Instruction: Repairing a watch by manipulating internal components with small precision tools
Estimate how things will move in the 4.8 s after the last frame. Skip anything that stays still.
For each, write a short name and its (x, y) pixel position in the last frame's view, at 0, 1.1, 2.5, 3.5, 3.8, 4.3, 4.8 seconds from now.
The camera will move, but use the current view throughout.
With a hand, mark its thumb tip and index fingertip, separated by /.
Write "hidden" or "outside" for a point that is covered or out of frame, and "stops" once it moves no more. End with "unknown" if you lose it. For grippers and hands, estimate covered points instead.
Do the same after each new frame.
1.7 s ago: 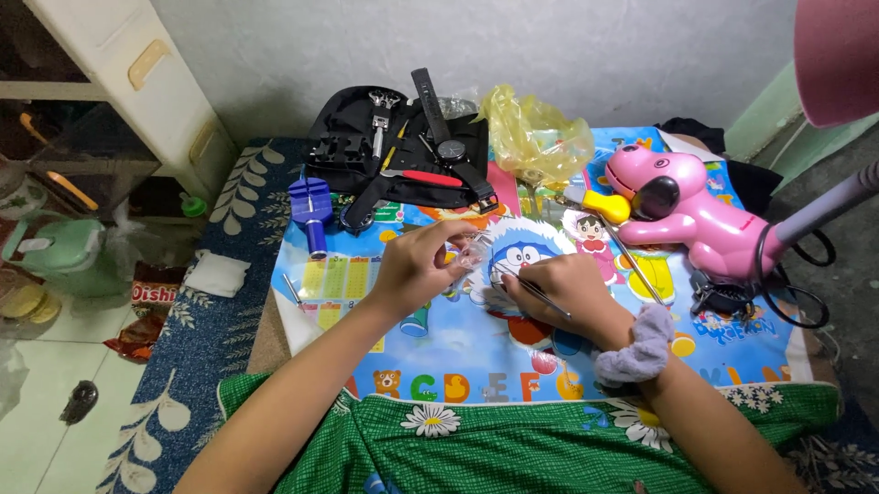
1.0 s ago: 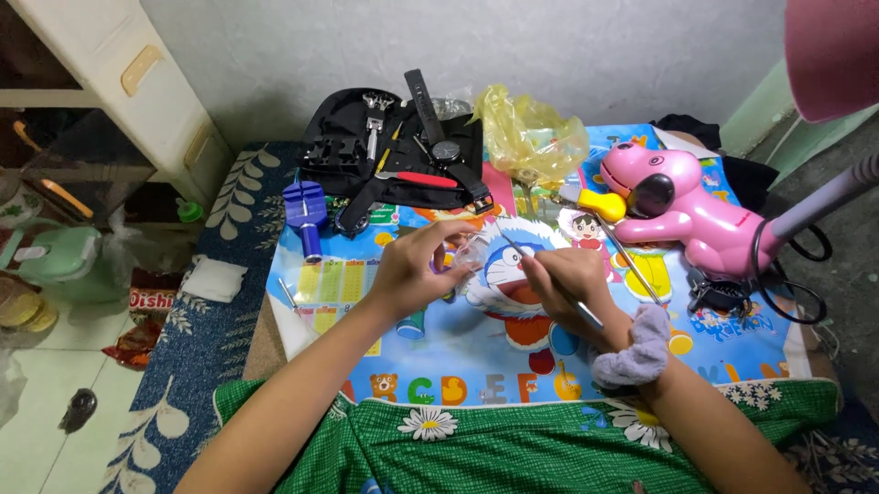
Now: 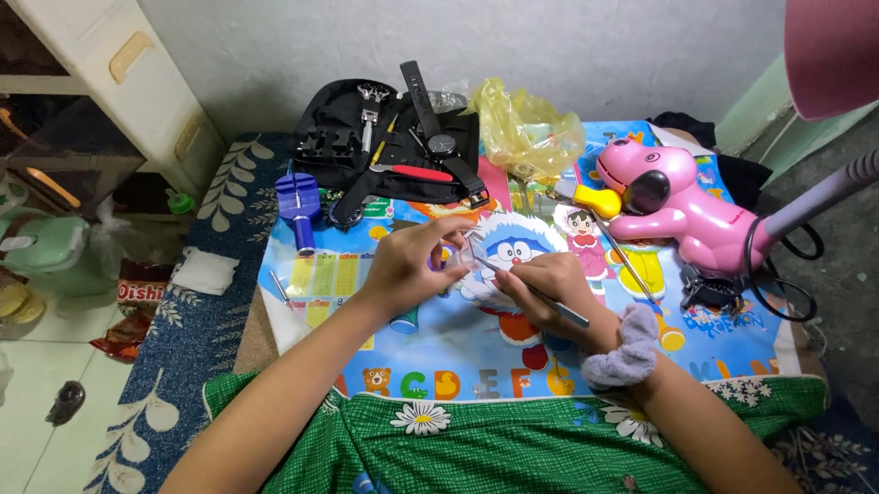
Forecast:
metal tweezers: (533, 291) (546, 269) (523, 264) (528, 263) (539, 272) (522, 289) (525, 292)
small clear plastic parts container: (463, 251) (469, 272) (430, 220) (458, 253) (461, 250) (457, 249) (465, 250)
left hand: (468, 266)/(472, 225) (476, 285)/(493, 253) (447, 222)/(422, 192) (463, 257)/(464, 220) stops
right hand: (505, 272)/(516, 303) (511, 277)/(533, 313) (497, 252)/(517, 275) (507, 248)/(519, 279) (516, 252)/(527, 287) (497, 274)/(517, 305) (497, 273)/(514, 305)

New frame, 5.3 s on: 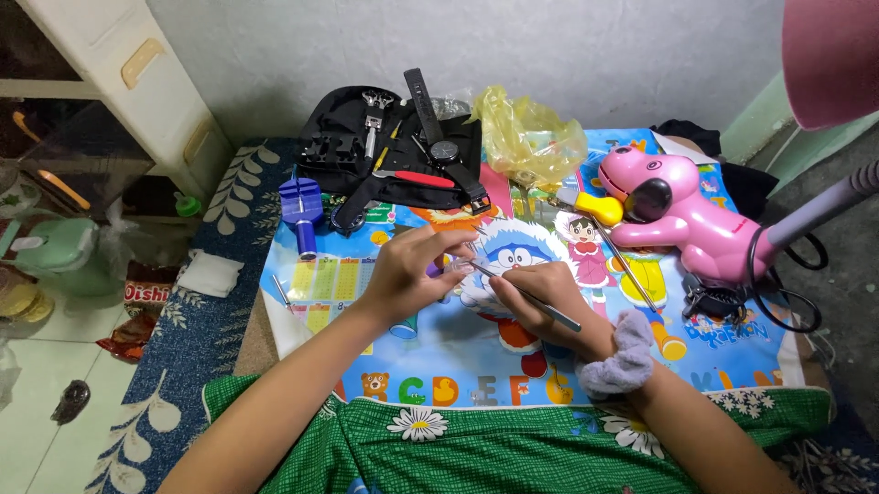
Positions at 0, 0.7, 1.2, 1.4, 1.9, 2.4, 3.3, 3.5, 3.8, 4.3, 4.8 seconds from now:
metal tweezers: (523, 294) (535, 290) (553, 274) (546, 278) (537, 290) (538, 288) (542, 299) (542, 294) (543, 285) (560, 336) (541, 311)
left hand: (465, 269)/(474, 237) (471, 268)/(478, 246) (469, 265)/(472, 246) (463, 260)/(462, 231) (467, 261)/(457, 222) (468, 263)/(461, 224) (468, 265)/(463, 225) (470, 266)/(466, 227) (470, 270)/(469, 230) (475, 277)/(476, 237) (475, 277)/(476, 236)
right hand: (499, 273)/(511, 311) (506, 276)/(522, 311) (522, 257)/(524, 291) (511, 267)/(521, 294) (504, 280)/(518, 306) (510, 283)/(507, 296) (510, 291)/(500, 299) (514, 287)/(503, 296) (515, 276)/(514, 305) (523, 289)/(538, 310) (514, 283)/(523, 312)

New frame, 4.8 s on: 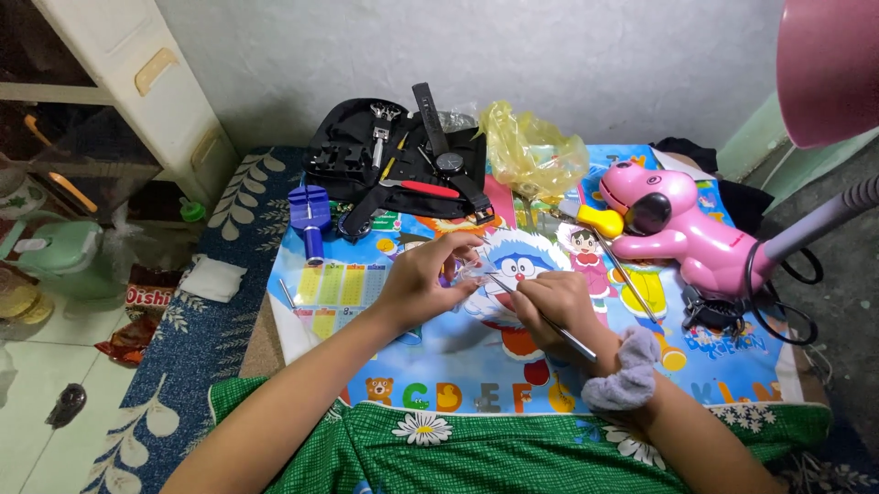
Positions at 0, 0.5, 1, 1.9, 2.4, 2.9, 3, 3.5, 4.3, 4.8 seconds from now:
metal tweezers: (544, 317) (538, 309) (532, 299) (541, 279) (563, 267) (521, 285) stops
small clear plastic parts container: (467, 269) (474, 281) (481, 283) (462, 260) (449, 241) stops
left hand: (478, 284)/(479, 243) (477, 289)/(492, 265) (475, 284)/(491, 270) (469, 264)/(456, 217) (459, 246)/(440, 210) (463, 244)/(435, 205) (463, 244)/(435, 203) (462, 245)/(435, 203) (464, 249)/(439, 207) (465, 250)/(440, 208)
right hand: (517, 288)/(526, 318) (505, 288)/(520, 320) (500, 282)/(512, 314) (508, 269)/(502, 287) (529, 252)/(516, 278) (496, 281)/(497, 289) (496, 275)/(497, 285) (491, 269)/(499, 285) stops

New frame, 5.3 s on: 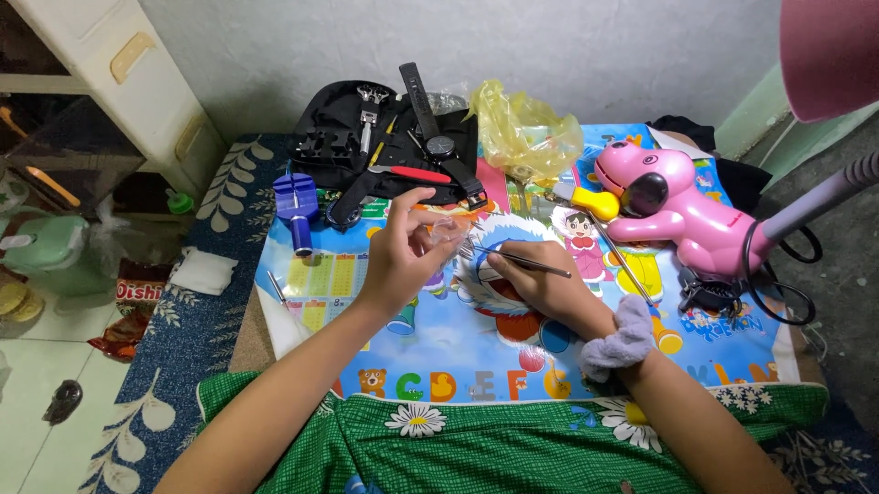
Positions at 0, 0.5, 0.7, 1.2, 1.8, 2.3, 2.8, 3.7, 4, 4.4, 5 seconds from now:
metal tweezers: (522, 261) (546, 254) (552, 263) (535, 271) (554, 233) (525, 246) (520, 249) (518, 255) (526, 248) (564, 272) (549, 240)
small clear plastic parts container: (448, 231) (454, 237) (455, 245) (460, 258) (464, 261) (447, 237) (451, 242) (455, 243) stops
left hand: (460, 239)/(434, 196) (463, 244)/(440, 201) (465, 252)/(450, 205) (466, 268)/(476, 231) (467, 270)/(481, 236) (459, 245)/(441, 205) (464, 249)/(442, 204) (466, 252)/(447, 207) (465, 251)/(446, 207) (471, 263)/(458, 212) (468, 258)/(451, 205)
right hand: (492, 250)/(503, 274) (516, 238)/(514, 268) (514, 248)/(512, 278) (501, 263)/(503, 290) (521, 231)/(519, 269) (492, 243)/(494, 257) (492, 242)/(491, 252) (497, 249)/(487, 262) (501, 241)/(494, 257) (512, 250)/(501, 254) (517, 232)/(510, 250)

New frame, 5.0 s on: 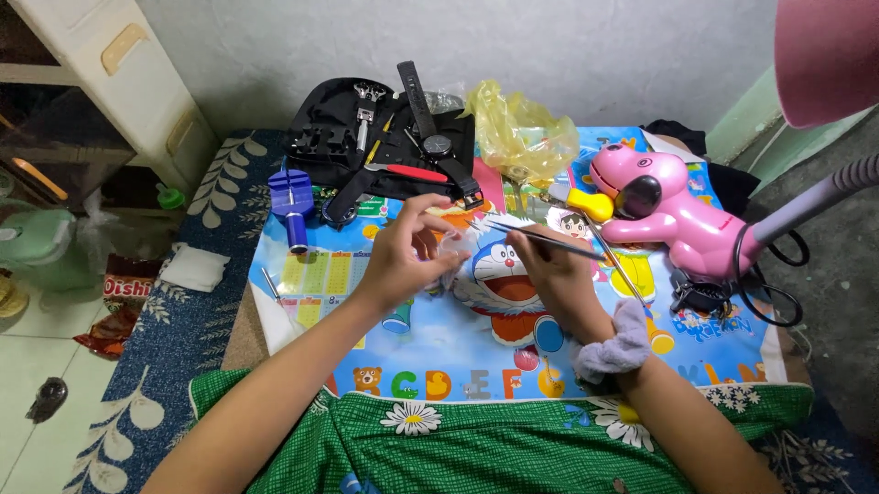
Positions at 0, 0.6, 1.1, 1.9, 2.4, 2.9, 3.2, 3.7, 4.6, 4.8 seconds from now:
metal tweezers: (545, 240) (520, 244) (515, 249) (514, 262) (534, 264) (533, 286) (537, 255) (514, 266) (532, 278) (545, 267)
right hand: (513, 232)/(506, 249) (492, 239)/(495, 255) (487, 244)/(489, 256) (489, 251)/(493, 268) (504, 248)/(511, 271) (500, 267)/(503, 289) (504, 235)/(506, 261) (491, 248)/(502, 273) (505, 258)/(511, 290) (513, 245)/(508, 277)

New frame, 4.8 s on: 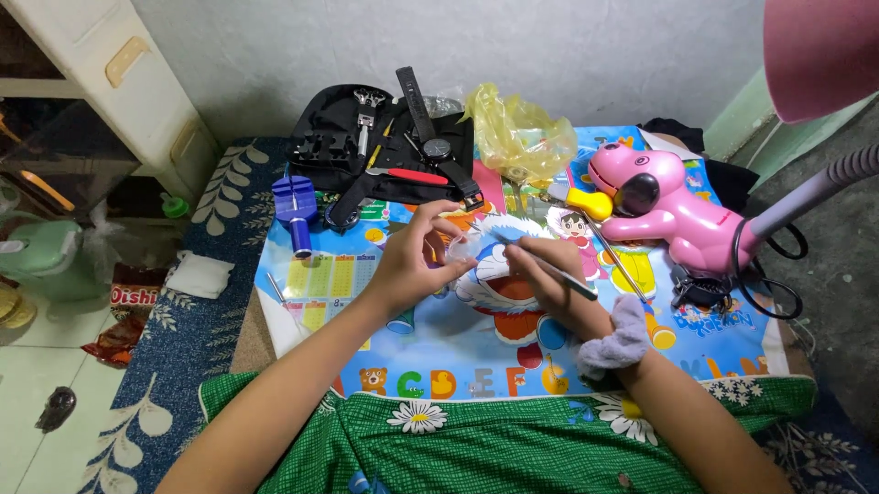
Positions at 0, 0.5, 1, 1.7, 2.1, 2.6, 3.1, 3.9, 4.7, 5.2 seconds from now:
metal tweezers: (545, 265) (514, 264) (516, 260) (535, 272) (527, 281) (524, 281) (521, 263) (530, 263) (535, 263) (545, 251)
small clear plastic parts container: (461, 251) (450, 238) (452, 238) (460, 249) (466, 266) (466, 269) (460, 262) stops
left hand: (472, 265)/(458, 210) (462, 245)/(438, 199) (465, 248)/(441, 203) (467, 263)/(457, 213) (474, 270)/(481, 243) (471, 266)/(464, 268) (477, 264)/(456, 266) (483, 268)/(459, 269) (479, 269)/(458, 269) (474, 261)/(454, 262)
right hand: (513, 244)/(509, 276) (488, 250)/(498, 270) (491, 248)/(500, 272) (505, 254)/(513, 280) (487, 266)/(509, 297) (483, 269)/(495, 297) (484, 268)/(486, 285) (495, 258)/(492, 276) (498, 255)/(497, 274) (515, 240)/(511, 267)

